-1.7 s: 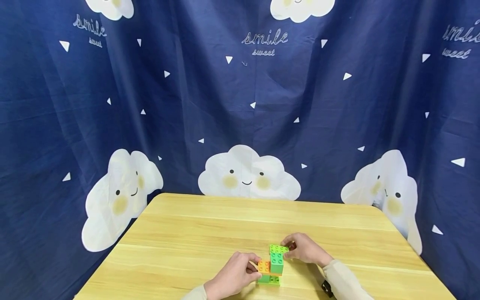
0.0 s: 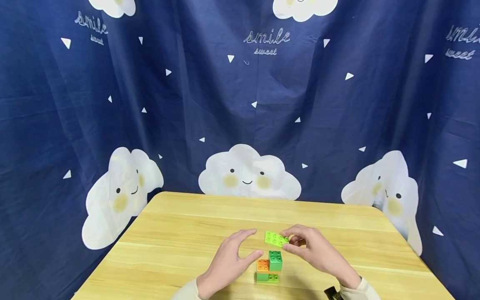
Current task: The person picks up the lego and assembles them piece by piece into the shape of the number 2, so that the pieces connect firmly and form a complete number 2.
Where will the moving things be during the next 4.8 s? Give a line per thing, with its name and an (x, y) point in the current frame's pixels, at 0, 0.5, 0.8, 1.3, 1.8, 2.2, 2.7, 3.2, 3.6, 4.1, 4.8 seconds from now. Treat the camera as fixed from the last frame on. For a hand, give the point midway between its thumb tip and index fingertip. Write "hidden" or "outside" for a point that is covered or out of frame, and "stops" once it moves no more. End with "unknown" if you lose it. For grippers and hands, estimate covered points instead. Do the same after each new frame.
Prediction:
lime green flat lego plate: (276, 239) (270, 248) (269, 251) stops
left hand: (260, 241) (261, 249) (261, 253) stops
right hand: (280, 243) (273, 251) (272, 254) (273, 256) (276, 257) (277, 258) (277, 259) (277, 258) (276, 254) (282, 251) (282, 261)

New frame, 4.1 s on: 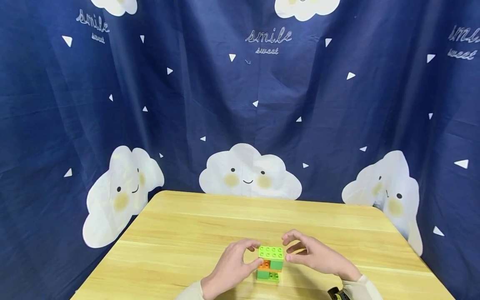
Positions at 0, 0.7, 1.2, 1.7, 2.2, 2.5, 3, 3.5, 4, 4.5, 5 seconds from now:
lime green flat lego plate: (271, 252) (271, 252) (270, 252) (270, 247) (270, 244) (270, 243) (269, 242) (268, 242) (266, 243) (266, 244) (265, 246)
left hand: (263, 254) (263, 255) (263, 255) (262, 251) (261, 251) (260, 250) (259, 256) (257, 257) (256, 258) stops
right hand: (283, 251) (283, 260) (281, 259) (279, 253) (278, 249) (278, 250) (277, 252) (274, 254) stops

